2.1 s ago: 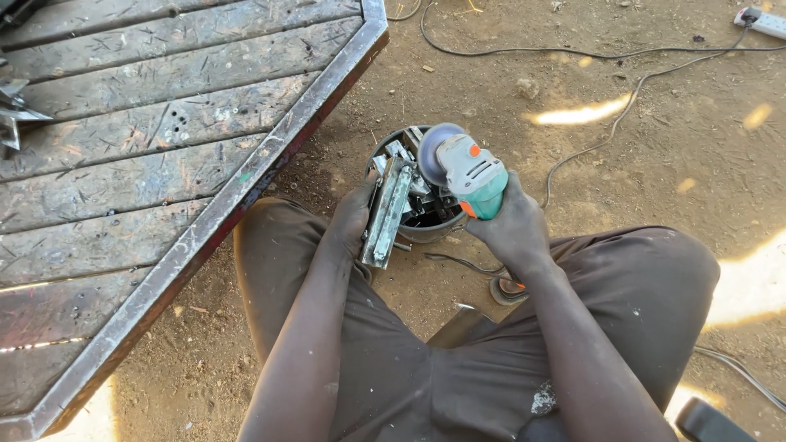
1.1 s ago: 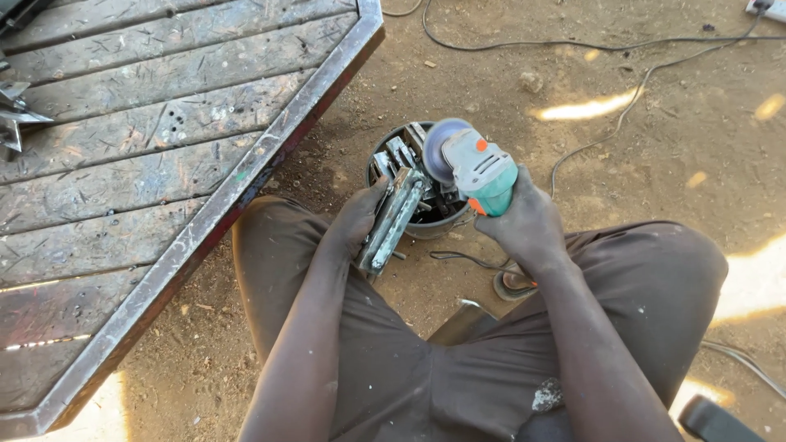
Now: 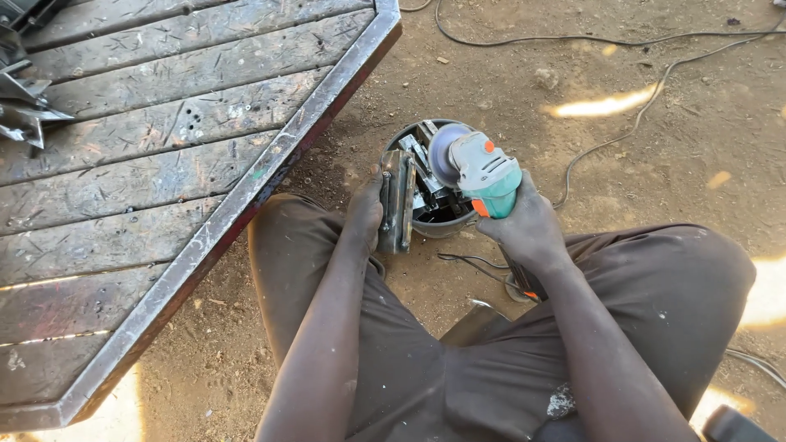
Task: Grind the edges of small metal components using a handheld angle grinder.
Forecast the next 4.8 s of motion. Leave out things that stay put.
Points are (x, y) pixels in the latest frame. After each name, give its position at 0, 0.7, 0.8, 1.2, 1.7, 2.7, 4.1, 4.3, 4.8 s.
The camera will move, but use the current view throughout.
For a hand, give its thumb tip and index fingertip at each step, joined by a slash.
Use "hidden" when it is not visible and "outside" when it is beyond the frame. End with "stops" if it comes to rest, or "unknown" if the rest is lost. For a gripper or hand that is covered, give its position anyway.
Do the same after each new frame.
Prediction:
teal and black angle grinder: (490, 184) (486, 180) (486, 180) (474, 191) (473, 191) (504, 222) (483, 230) (472, 235) (467, 237)
steel angle bracket with bolts: (395, 201) (404, 204) (408, 209) (402, 203) (401, 201) (395, 176) (402, 189) (395, 190) (395, 190)
left hand: (383, 164)/(400, 178) (388, 165)/(403, 183) (398, 161)/(414, 189) (387, 161)/(404, 186) (385, 160)/(404, 181) (370, 159)/(391, 155) (380, 161)/(397, 166) (376, 163)/(395, 167) (377, 154)/(390, 170)
right hand: (479, 222)/(504, 190) (477, 216)/(506, 187) (474, 215)/(506, 187) (477, 230)/(496, 198) (477, 232)/(495, 198) (486, 220)/(488, 200) (460, 232)/(467, 200) (456, 238)/(464, 205) (446, 243)/(453, 204)

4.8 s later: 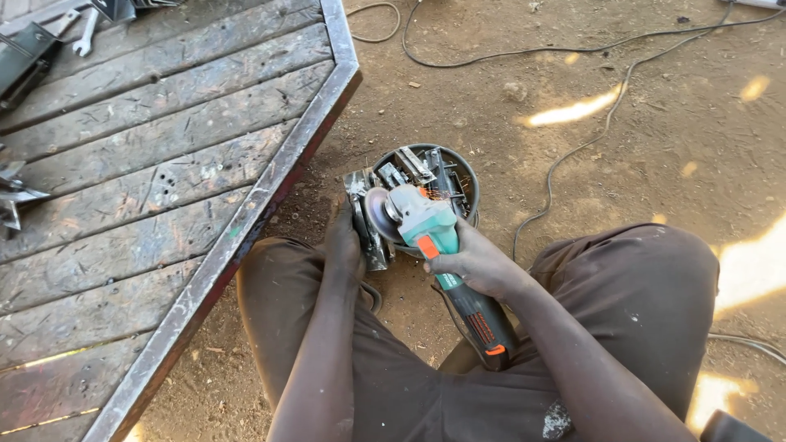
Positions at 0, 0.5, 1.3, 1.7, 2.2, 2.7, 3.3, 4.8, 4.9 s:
teal and black angle grinder: (442, 258) (446, 253) (441, 230) (419, 238) (441, 219) (436, 210) (424, 226) (436, 240) (440, 235)
steel angle bracket with bolts: (367, 220) (371, 226) (371, 219) (363, 219) (346, 198) (363, 190) (342, 191) stops
left hand: (345, 187)/(359, 201) (351, 185)/(364, 211) (349, 191)/(367, 197) (331, 198)/(349, 199) (305, 193)/(318, 191) (332, 166)/(352, 157) (300, 175)/(315, 169) (302, 176)/(317, 159) (302, 177)/(318, 161)
right hand: (422, 267)/(426, 227) (431, 259)/(435, 222) (425, 246)/(445, 212) (415, 266)/(429, 227) (428, 247)/(438, 203) (432, 240)/(452, 205) (430, 257)/(443, 220) (430, 265)/(432, 228) (436, 261)/(448, 226)

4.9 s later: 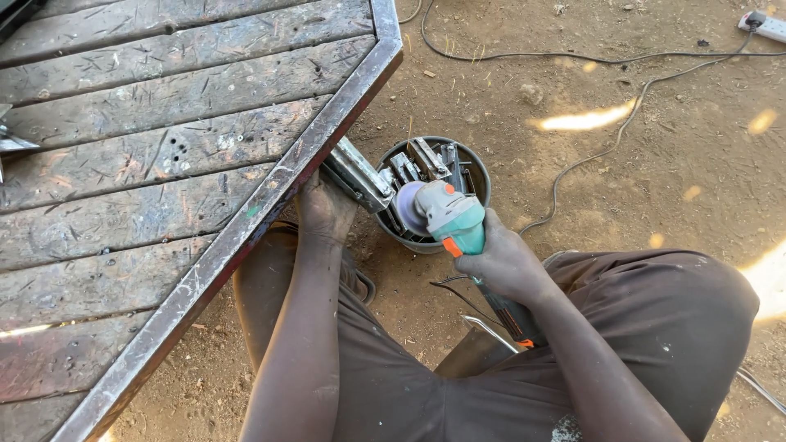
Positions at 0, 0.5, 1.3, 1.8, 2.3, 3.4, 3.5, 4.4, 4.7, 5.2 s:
teal and black angle grinder: (463, 238) (472, 255) (463, 258) (527, 228) (558, 220) (529, 223) (524, 226) (530, 229) (537, 235) (558, 247)
steel angle bracket with bolts: (357, 173) (369, 156) (366, 165) (363, 196) (385, 226) (407, 206) stops
steel angle bracket with bolts: hidden hidden hidden hidden hidden outside outside outside outside (240, 276)
left hand: (317, 158)/(335, 143) (330, 152)/(344, 134) (333, 160)/(346, 143) (327, 183)/(343, 185) (396, 204)/(349, 218) outside outside outside outside (159, 210)/(238, 204)
right hand: (458, 266)/(471, 229) (452, 271)/(453, 227) (445, 265)/(450, 236) (506, 212)/(520, 197) (555, 192)/(554, 196) (524, 199)/(525, 197) (519, 200)/(516, 209) (522, 205)/(526, 206) (530, 215)/(532, 217) (547, 218)/(549, 219)

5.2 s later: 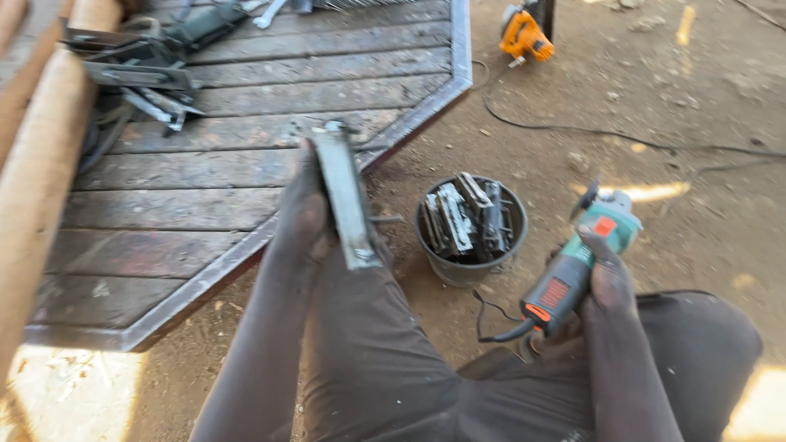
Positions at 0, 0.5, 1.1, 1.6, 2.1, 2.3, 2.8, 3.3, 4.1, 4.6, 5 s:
teal and black angle grinder: (580, 258) (552, 271) (502, 278) (507, 274) (501, 271) (499, 273) (505, 266) (505, 268) (519, 253) (500, 256) (507, 247)
steel angle bracket with bolts: (344, 196) (464, 224) (454, 229) (457, 227) (452, 231) (450, 233) (453, 234) (460, 223) (458, 241) (449, 235) (450, 230)
left hand: (310, 143)/(349, 158) (457, 187)/(464, 200) (446, 198)/(453, 220) (447, 200)/(460, 201) (443, 202)/(459, 213) (442, 202)/(460, 210) (449, 206)/(459, 220) (449, 195)/(463, 210) (451, 210)/(463, 225) (440, 205)/(451, 217) (444, 205)/(449, 214)
right hand: (572, 229)/(575, 235) (528, 257)/(544, 248) (482, 283)/(498, 263) (493, 276)/(507, 266) (485, 275)/(501, 259) (482, 279)/(500, 263) (488, 269)/(505, 248) (489, 270)/(505, 258) (502, 261)/(525, 240) (478, 274)/(506, 250) (495, 276)/(517, 247)

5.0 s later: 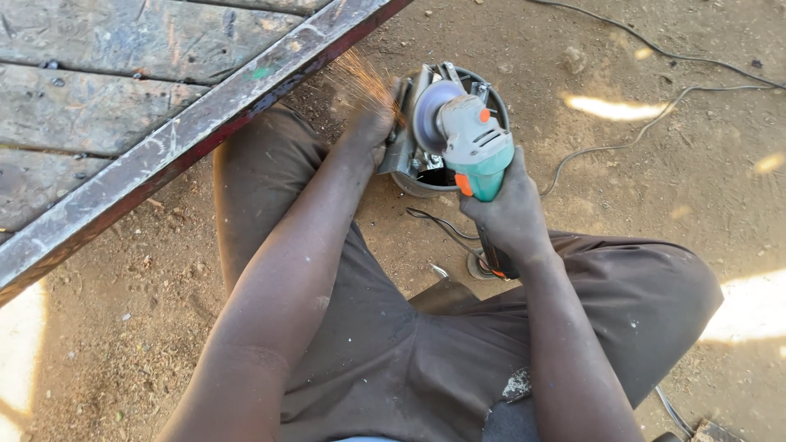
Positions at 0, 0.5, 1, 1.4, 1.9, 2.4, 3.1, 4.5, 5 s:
teal and black angle grinder: (480, 162) (478, 170) (476, 171) (480, 168) (476, 169) (488, 178) (538, 177) (522, 169) (518, 170)
steel angle bracket with bolts: (407, 125) (407, 131) (404, 129) (406, 122) (403, 130) (406, 133) (433, 146) (408, 182) (409, 183)
left hand: (404, 87)/(408, 101) (401, 74)/(405, 94) (381, 119)/(382, 130) (388, 76)/(385, 88) (397, 85)/(386, 91) (406, 97)/(407, 110) (429, 104)/(436, 128) (431, 121)/(432, 143) (426, 129)/(420, 149)
right hand: (458, 200)/(492, 162) (459, 207)/(487, 167) (452, 209)/(481, 165) (454, 206)/(484, 166) (460, 206)/(487, 166) (471, 217)/(500, 174) (512, 202)/(550, 174) (513, 212)/(546, 176) (511, 214)/(543, 177)

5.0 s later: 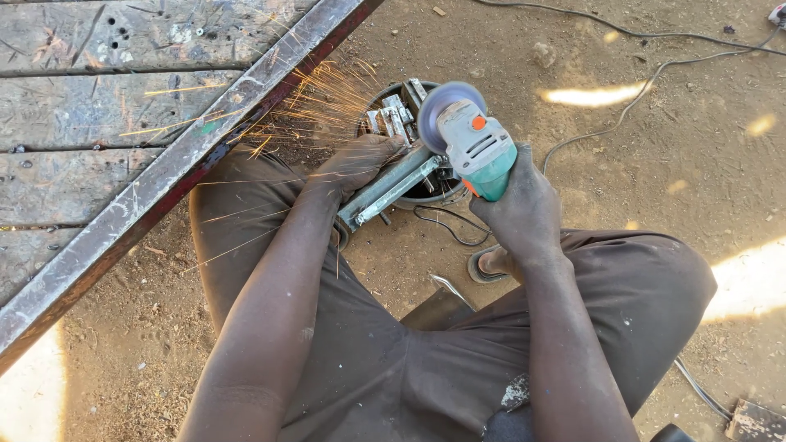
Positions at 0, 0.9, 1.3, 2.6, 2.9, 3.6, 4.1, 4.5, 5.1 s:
teal and black angle grinder: (481, 157) (489, 153) (483, 160) (475, 165) (473, 164) (480, 163) (448, 192) (446, 204) (462, 187)
steel angle bracket with bolts: (388, 187) (385, 176) (380, 156) (391, 194) (389, 196) (385, 159) (383, 141) (362, 114) (358, 109)
left hand: (396, 131)/(394, 152) (391, 126)/(395, 146) (371, 112)/(376, 128) (399, 144)/(396, 159) (405, 150)/(398, 169) (377, 120)/(388, 138) (357, 109)/(367, 121) (323, 73)/(342, 79) (321, 67)/(339, 72)
right hand: (481, 201)/(506, 161) (486, 199)/(512, 155) (482, 205)/(507, 164) (479, 209)/(499, 165) (480, 207)/(499, 165) (480, 211)/(505, 173) (453, 234)/(476, 192) (447, 248)/(468, 192) (455, 231)/(479, 189)

